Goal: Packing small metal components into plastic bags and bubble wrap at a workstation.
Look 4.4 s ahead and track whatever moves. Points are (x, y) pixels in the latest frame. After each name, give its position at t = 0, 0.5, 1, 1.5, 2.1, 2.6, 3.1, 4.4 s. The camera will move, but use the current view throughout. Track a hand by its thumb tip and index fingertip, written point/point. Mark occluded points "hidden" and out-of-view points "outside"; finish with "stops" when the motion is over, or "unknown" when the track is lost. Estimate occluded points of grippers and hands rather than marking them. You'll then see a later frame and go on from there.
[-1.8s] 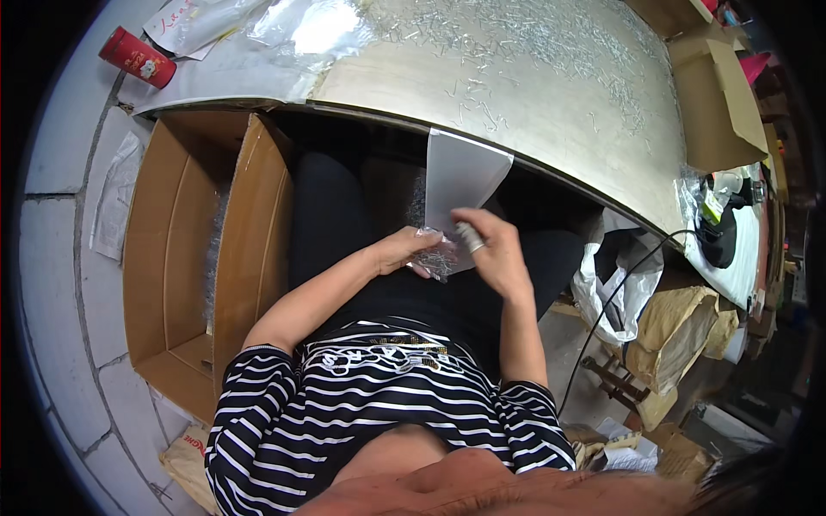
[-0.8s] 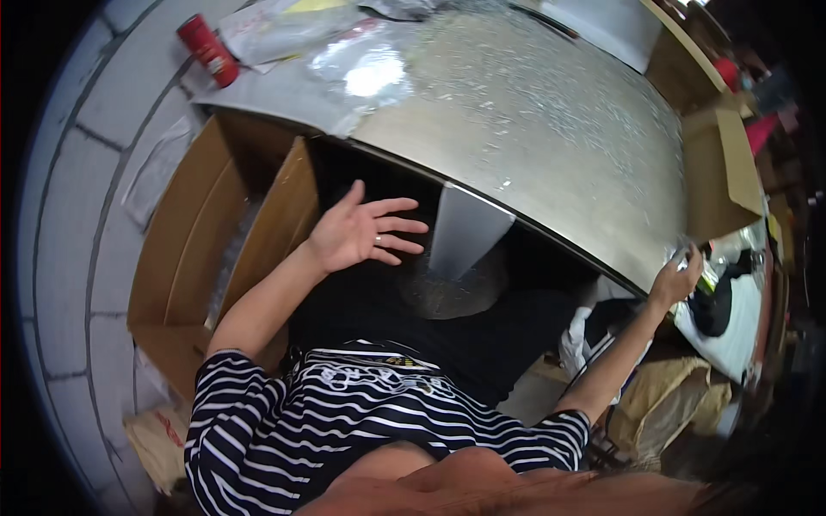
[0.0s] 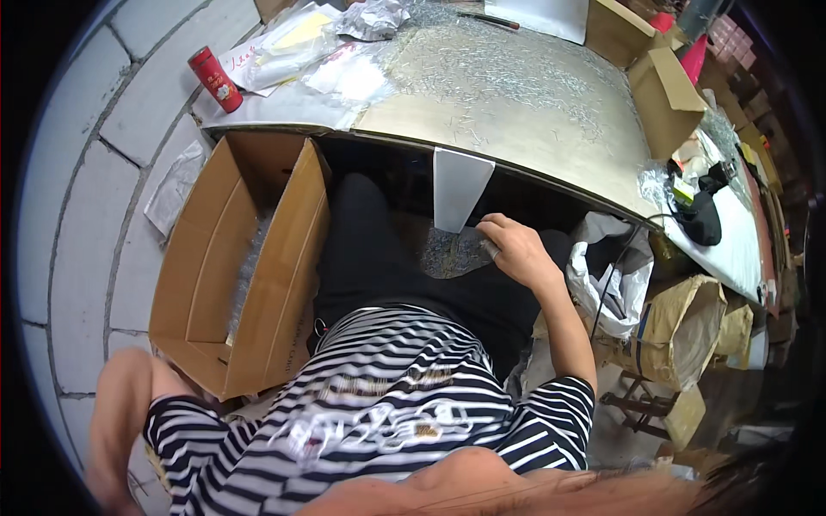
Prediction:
small clear plastic bag: hidden hidden hidden hidden hidden (364, 79) (395, 116) (437, 249)
left hand: (228, 509)/(238, 491) (492, 444)/(500, 429) (609, 405)/(599, 391) (626, 413)/(623, 405) (370, 178)/(385, 184) (387, 119)/(376, 99) (390, 132)/(390, 131) (433, 259)/(431, 256)
right hand: (491, 245)/(483, 227) (455, 257)/(449, 245) (386, 263)/(380, 253) (444, 292)/(441, 285) (460, 241)/(453, 227) (437, 115)/(434, 94) (468, 135)/(467, 115) (452, 265)/(454, 259)

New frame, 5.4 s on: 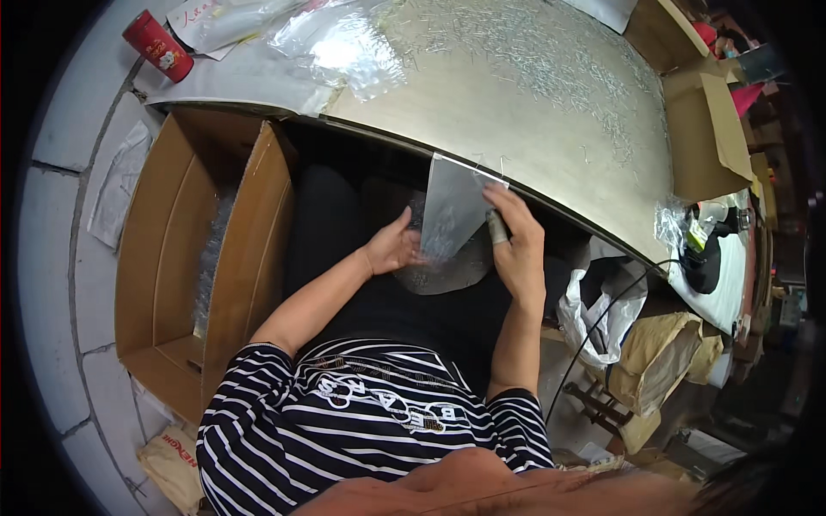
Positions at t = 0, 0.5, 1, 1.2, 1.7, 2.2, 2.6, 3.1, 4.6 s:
small clear plastic bag: (431, 252) (424, 265) (439, 271) (463, 246) (666, 220) stops
small clear plastic bag: hidden hidden hidden hidden hidden (380, 78) (382, 144) (413, 259) (438, 260)
left hand: (408, 210)/(441, 243) (431, 274)/(439, 255) (434, 236)/(454, 257) (425, 214)/(451, 223) (429, 232)/(441, 239) (395, 139)/(387, 96) (384, 128)/(388, 127) (429, 220)/(431, 217) (412, 212)/(450, 240)
right hand: (495, 216)/(488, 191) (444, 268)/(432, 248) (455, 261)/(457, 246) (493, 241)/(495, 236) (664, 233)/(666, 229) (606, 141)/(609, 124) (520, 144)/(517, 120) (444, 243)/(440, 231) (491, 229)/(481, 204)

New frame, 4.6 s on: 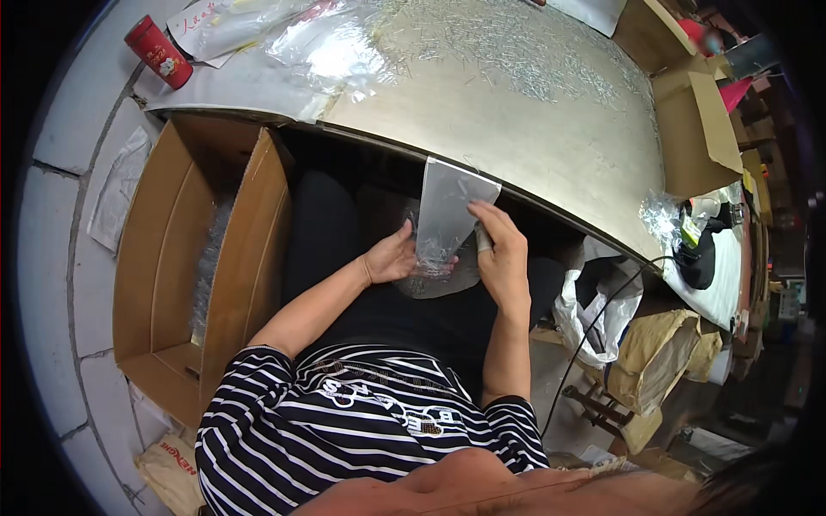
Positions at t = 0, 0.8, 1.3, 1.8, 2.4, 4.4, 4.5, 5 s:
small clear plastic bag: (434, 261) (434, 263) (608, 222) (653, 217) stops
small clear plastic bag: hidden hidden hidden (356, 80) (409, 167) (418, 257) (429, 249) (433, 259)
left hand: (407, 215)/(445, 243) (428, 276)/(442, 264) (446, 261)/(456, 263) (364, 123)/(360, 93) (409, 153)/(411, 155) (400, 205)/(427, 235) (404, 207)/(425, 240) (406, 216)/(440, 240)
right hand: (486, 229)/(475, 205) (444, 262)/(449, 237) (618, 214)/(617, 214) (605, 150)/(600, 120) (496, 160)/(498, 142) (491, 149)/(487, 126) (488, 172)/(481, 146) (511, 134)/(504, 108)

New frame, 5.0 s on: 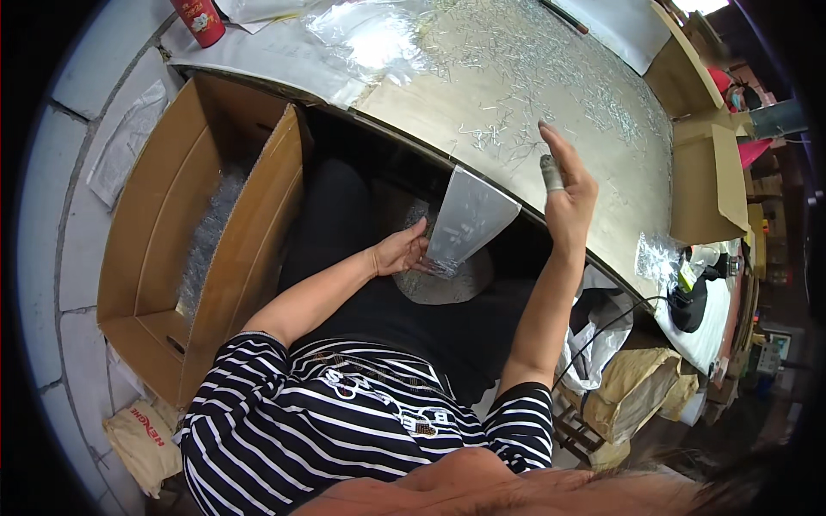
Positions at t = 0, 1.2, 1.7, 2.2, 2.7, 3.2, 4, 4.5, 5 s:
small clear plastic bag: (438, 264) (433, 261) (434, 265) (430, 275) (468, 264) (648, 242) (657, 252) stops
small clear plastic bag: hidden hidden hidden hidden hidden hidden (426, 119) (459, 224) (431, 274)
small clear plastic bag: hidden hidden hidden hidden hidden hidden (400, 86) (425, 95) (425, 95)
left hand: (418, 218)/(447, 246) (427, 279)/(441, 260) (431, 281)/(442, 259) (427, 280)/(439, 272) (448, 262)/(458, 261) (436, 265)/(441, 266) (431, 160)/(429, 117) (460, 190)/(453, 193) (420, 269)/(414, 256)
right hand: (544, 159)/(542, 132) (457, 269)/(449, 246) (460, 268)/(455, 242) (468, 262)/(471, 243) (500, 262)/(505, 258) (649, 254)/(648, 249) (525, 110)/(526, 89) (479, 210)/(489, 183) (463, 272)/(462, 267)

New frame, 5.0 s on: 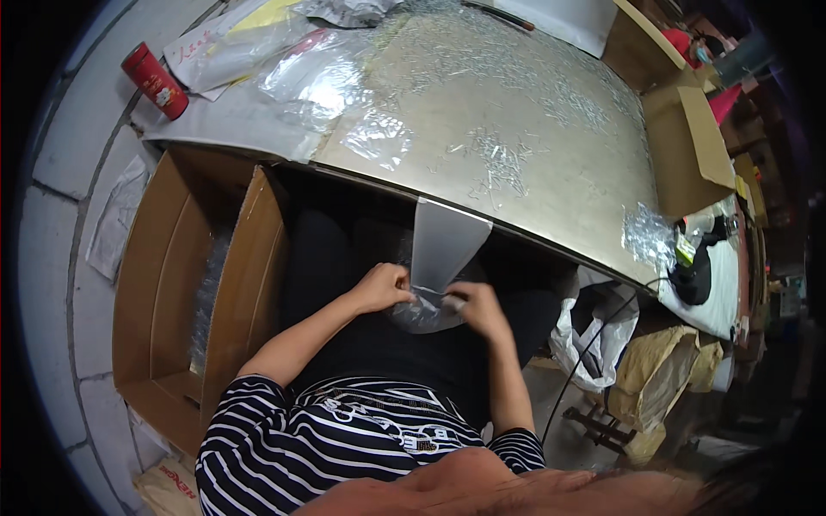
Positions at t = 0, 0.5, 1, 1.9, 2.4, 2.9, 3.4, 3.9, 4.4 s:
small clear plastic bag: (423, 304) (421, 299) (426, 296) (560, 254) (644, 237) stops
small clear plastic bag: (377, 135) (377, 135) (377, 135) (377, 135) (388, 170) (391, 181) (417, 311) (417, 282) (422, 294)
left hand: (412, 301)/(404, 289) (411, 249)/(432, 267) (403, 251)/(443, 278) (381, 188)/(382, 152) (380, 183)/(383, 180) (385, 163)/(379, 175) (419, 290)/(419, 288) (424, 274)/(423, 258) (416, 257)/(434, 262)
right hand: (454, 297)/(452, 292) (482, 191)/(482, 157) (486, 279)/(476, 254) (571, 242)/(570, 240) (613, 152)/(621, 139) (521, 145)/(534, 127) (429, 301)/(427, 294) (524, 198)/(511, 178) (478, 177)/(484, 150)

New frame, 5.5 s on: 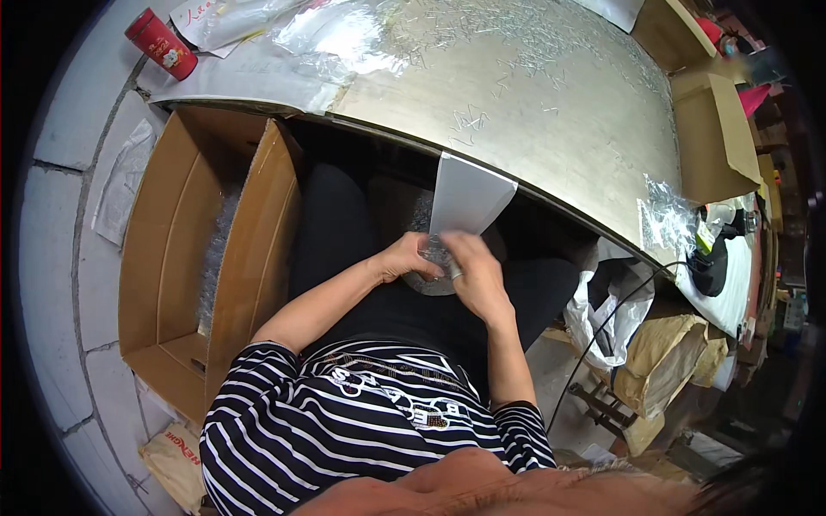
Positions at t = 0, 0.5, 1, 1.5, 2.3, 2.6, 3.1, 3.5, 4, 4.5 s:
small clear plastic bag: (435, 255) (445, 265) (602, 226) (664, 211) stops
small clear plastic bag: hidden hidden hidden (372, 59) (401, 115) (454, 203) (443, 251) (440, 246) (435, 251) (441, 257)
bunch of small metal pins: hidden hidden hidden hidden (525, 86) (528, 118) (528, 118) (528, 118) (460, 208) (440, 258)
left hand: (441, 272)/(447, 255) (436, 272)/(447, 261) (449, 255)/(459, 256) (386, 164)/(394, 162) (388, 119)/(388, 119) (449, 178)/(449, 179) (430, 247)/(428, 229) (442, 222)/(442, 212) (402, 199)/(430, 238) (441, 270)/(453, 254)
right hand: (456, 265)/(443, 246) (459, 257)/(463, 233) (616, 220)/(614, 222) (647, 194)/(660, 177) (523, 105)/(525, 86) (464, 187)/(470, 158) (520, 230)/(518, 221) (521, 95)/(527, 74) (494, 187)/(488, 161) (462, 262)/(450, 242)

